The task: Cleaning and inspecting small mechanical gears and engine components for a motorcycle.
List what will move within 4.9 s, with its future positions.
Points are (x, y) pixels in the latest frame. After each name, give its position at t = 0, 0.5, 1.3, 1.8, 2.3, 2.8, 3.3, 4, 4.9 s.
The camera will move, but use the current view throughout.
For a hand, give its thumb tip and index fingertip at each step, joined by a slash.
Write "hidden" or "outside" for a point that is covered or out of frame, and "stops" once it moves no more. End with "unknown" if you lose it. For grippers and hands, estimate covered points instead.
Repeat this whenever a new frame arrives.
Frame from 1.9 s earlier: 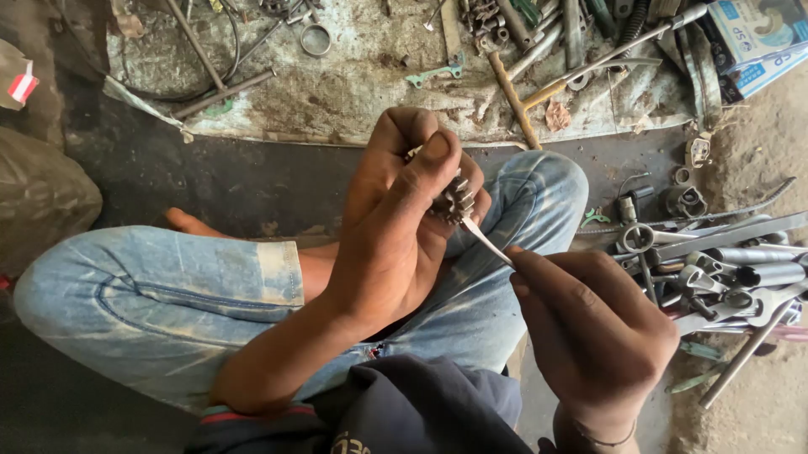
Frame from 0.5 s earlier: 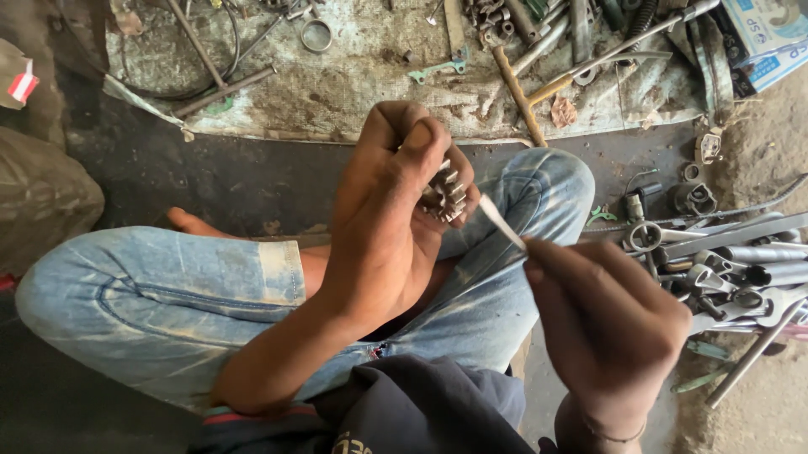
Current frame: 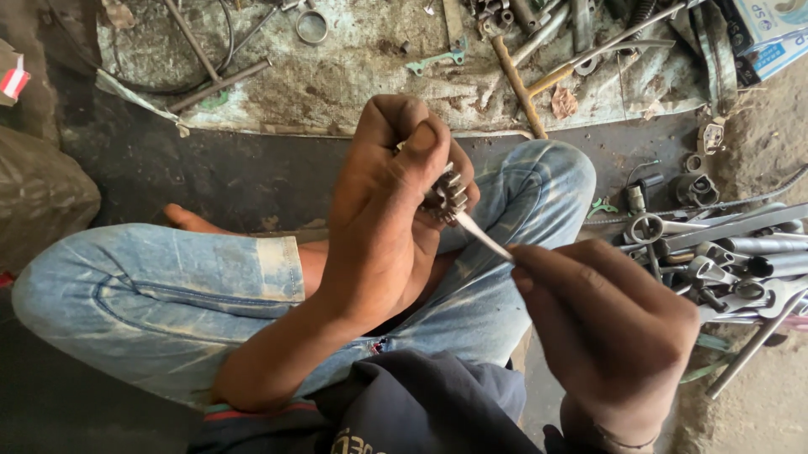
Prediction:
small toothed metal gear: (444, 194) (439, 199) (431, 192) (444, 204) (432, 201) (434, 209) (441, 215) (422, 208) (431, 207)
red-handled flat screwdriver: (494, 246) (493, 274) (509, 240) (491, 268) (488, 271) (492, 246) (485, 272) (490, 277) (468, 253)
left hand: (423, 135)/(424, 148) (420, 135)/(421, 143) (405, 120)/(418, 137) (427, 148)/(421, 151) (444, 181)/(414, 178) (427, 164)/(407, 161) (431, 171)/(414, 174) (406, 140)/(409, 153) (420, 149)/(415, 153)
right hand: (524, 270)/(527, 245) (521, 299)/(518, 277) (533, 272)/(527, 253) (515, 298)/(507, 284) (517, 303)/(507, 279) (516, 274)/(514, 261) (513, 297)/(512, 273) (518, 298)/(525, 274) (504, 282)/(501, 252)

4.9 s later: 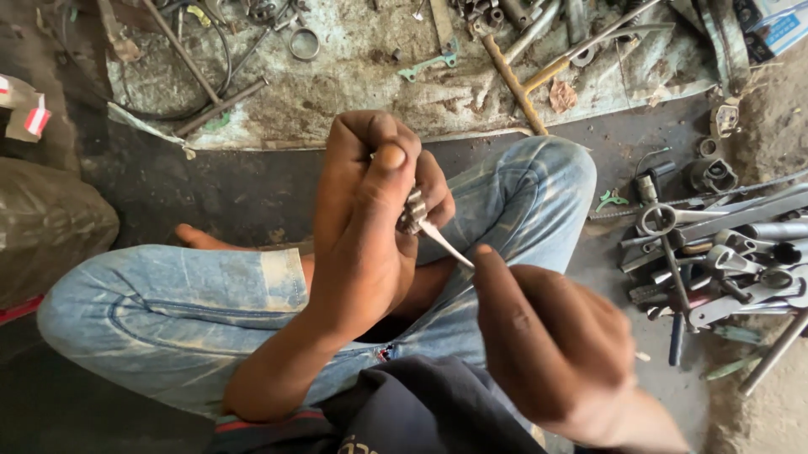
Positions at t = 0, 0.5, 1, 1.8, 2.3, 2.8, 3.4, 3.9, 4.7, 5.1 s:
small toothed metal gear: (412, 209) (419, 198) (427, 207) (429, 233) (406, 239) (404, 240) (402, 239) (403, 246) (398, 268) (392, 251)
red-handled flat screwdriver: (454, 253) (483, 244) (483, 233) (487, 286) (529, 211) (478, 317) (484, 305) (504, 314) (503, 254) (505, 315)
left hand: (395, 154)/(394, 157) (390, 149)/(396, 155) (416, 165)/(402, 167) (438, 205)/(412, 201) (435, 224)/(412, 217) (428, 216)/(401, 213) (444, 234)/(408, 231) (444, 249)/(407, 239) (442, 279)/(409, 260) (432, 253)/(400, 242)
right hand: (494, 281)/(485, 251) (503, 255)/(507, 238) (518, 243)/(507, 224) (517, 285)/(523, 263) (563, 233)/(562, 219) (515, 328)/(509, 291) (517, 310)/(517, 284) (537, 333)/(530, 300) (540, 285)/(537, 252) (545, 334)/(536, 301)

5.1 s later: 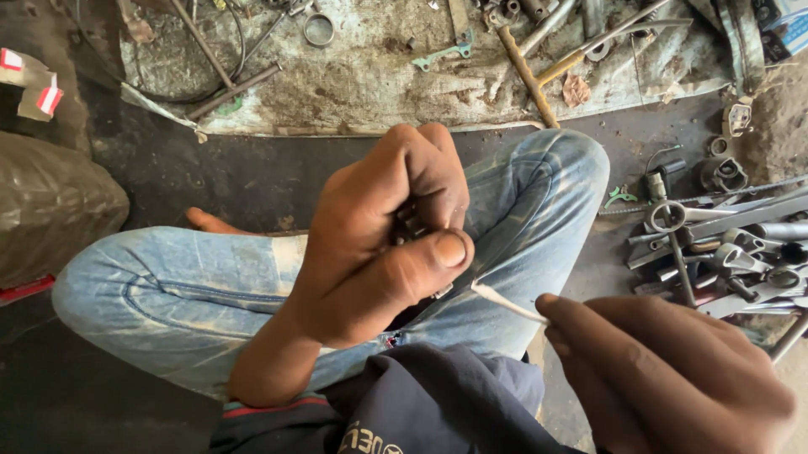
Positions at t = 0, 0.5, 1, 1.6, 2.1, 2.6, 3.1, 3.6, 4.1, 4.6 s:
small toothed metal gear: (414, 240) (433, 260) (441, 270) (436, 276) (443, 285) (450, 294) (393, 292) (386, 300) (388, 299) (394, 303)
red-handled flat screwdriver: (520, 310) (526, 347) (531, 343) (538, 287) (543, 366) (543, 317) (548, 251) (508, 235) (521, 246) (527, 259)
left hand: (455, 243)/(422, 231) (491, 306)/(454, 257) (501, 323)/(455, 268) (499, 324)/(447, 283) (478, 371)/(477, 273) (481, 384)/(476, 294) (414, 370)/(421, 266) (391, 360)/(390, 256) (390, 354)/(388, 254) (405, 357)/(396, 256)
right hand: (561, 331)/(552, 297) (562, 370)/(552, 321) (565, 366)/(553, 326) (571, 317)/(574, 283) (575, 384)/(574, 341) (587, 341)/(584, 315) (552, 277)/(541, 260) (530, 222)/(506, 215) (557, 207)/(530, 243) (567, 217)/(525, 240)

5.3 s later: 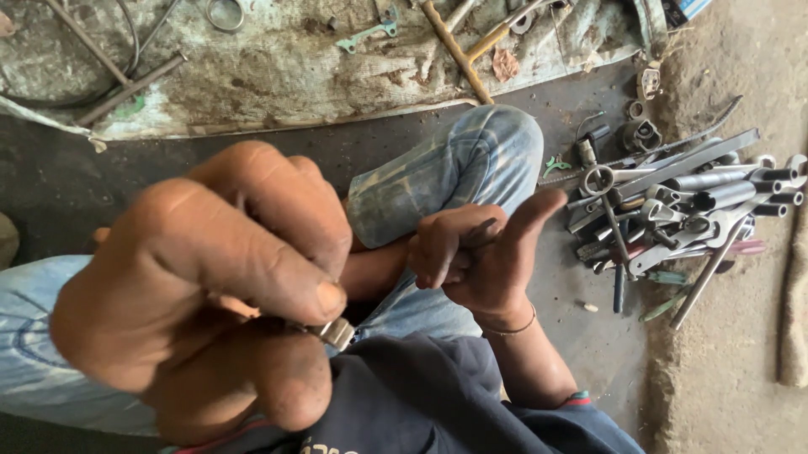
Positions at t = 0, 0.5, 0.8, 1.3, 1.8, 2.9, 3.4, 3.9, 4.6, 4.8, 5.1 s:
small toothed metal gear: (321, 329) (308, 265) (290, 274) (307, 267) (341, 253) (340, 272) (360, 281) hidden hidden hidden hidden
red-handled flat screwdriver: (470, 246) (455, 295) (443, 310) (438, 321) (404, 290) (450, 303) (439, 319) hidden hidden hidden hidden
left hand: (331, 393)/(311, 277) (308, 298)/(335, 230) (296, 314)/(328, 237) (342, 326)/(357, 248) (375, 268)/(379, 242) (381, 318)/(392, 260) (392, 359)/(390, 266) (412, 390)/(406, 332) (435, 348)/(435, 343) (432, 333)/(432, 333) (409, 391)/(406, 351)
right hand: (561, 201)/(446, 280) (450, 307)/(414, 238) (453, 314)/(471, 287) (433, 311)/(418, 299) (430, 307)/(414, 277) (463, 309)/(471, 288) (453, 321)/(457, 297) (448, 332)/(449, 303) (466, 342)/(455, 311) (473, 329)/(448, 305) (462, 280)/(433, 250)

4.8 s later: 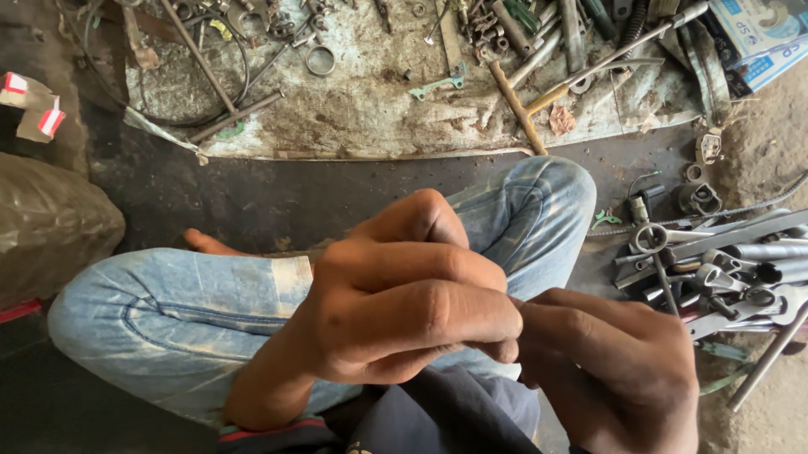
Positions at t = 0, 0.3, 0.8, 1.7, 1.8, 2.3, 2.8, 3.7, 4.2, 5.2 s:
left hand: (507, 329)/(507, 329) (492, 367)/(488, 338) (486, 356)/(475, 295) (503, 298)/(506, 296) (505, 310)/(505, 297) (494, 316)/(473, 279) (509, 313)/(490, 296) (496, 284)/(480, 283) (492, 278)/(476, 270) (459, 236)/(426, 234)
right hand: (530, 348)/(510, 320) (521, 303)/(498, 271) (527, 345)/(517, 312) (519, 299)/(499, 264) (520, 289)/(491, 247) (525, 337)/(517, 304) (504, 344)/(509, 317) (507, 334)/(495, 312) (496, 327)/(477, 305) (463, 334)/(449, 306)

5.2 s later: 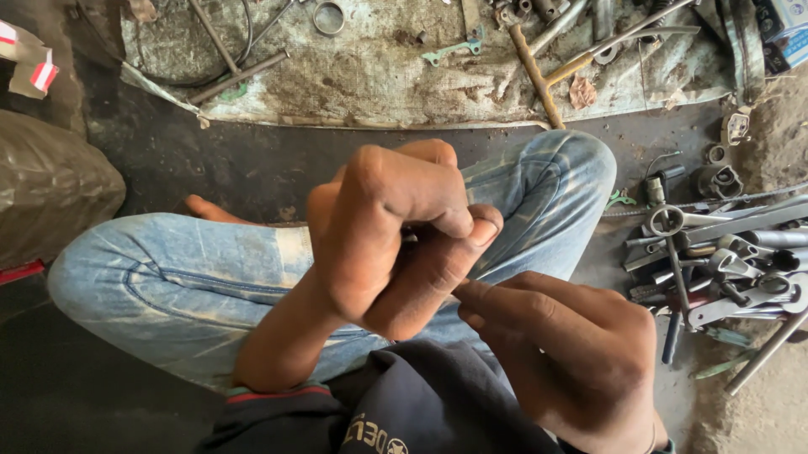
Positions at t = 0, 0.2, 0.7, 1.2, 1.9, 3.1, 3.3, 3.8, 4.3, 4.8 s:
red-handled flat screwdriver: hidden hidden (494, 239) (480, 265) (459, 306) (465, 307) (477, 294) (507, 261) (466, 328) hidden
left hand: (484, 212)/(449, 208) (494, 212)/(460, 223) (478, 198)/(441, 206) (475, 196)/(432, 203) (464, 241)/(447, 235) (475, 291)/(464, 266) (511, 333)/(471, 285) (430, 311)/(423, 282) (453, 319)/(439, 279) (486, 335)/(469, 289)
right hand: (480, 316)/(467, 287) (480, 317)/(470, 292) (524, 256)/(516, 228) (482, 276)/(484, 257) (478, 323)/(480, 294) (485, 329)/(485, 299) (491, 334)/(486, 304) (531, 282)/(536, 252) (489, 338)/(491, 316) (488, 334)/(482, 306)

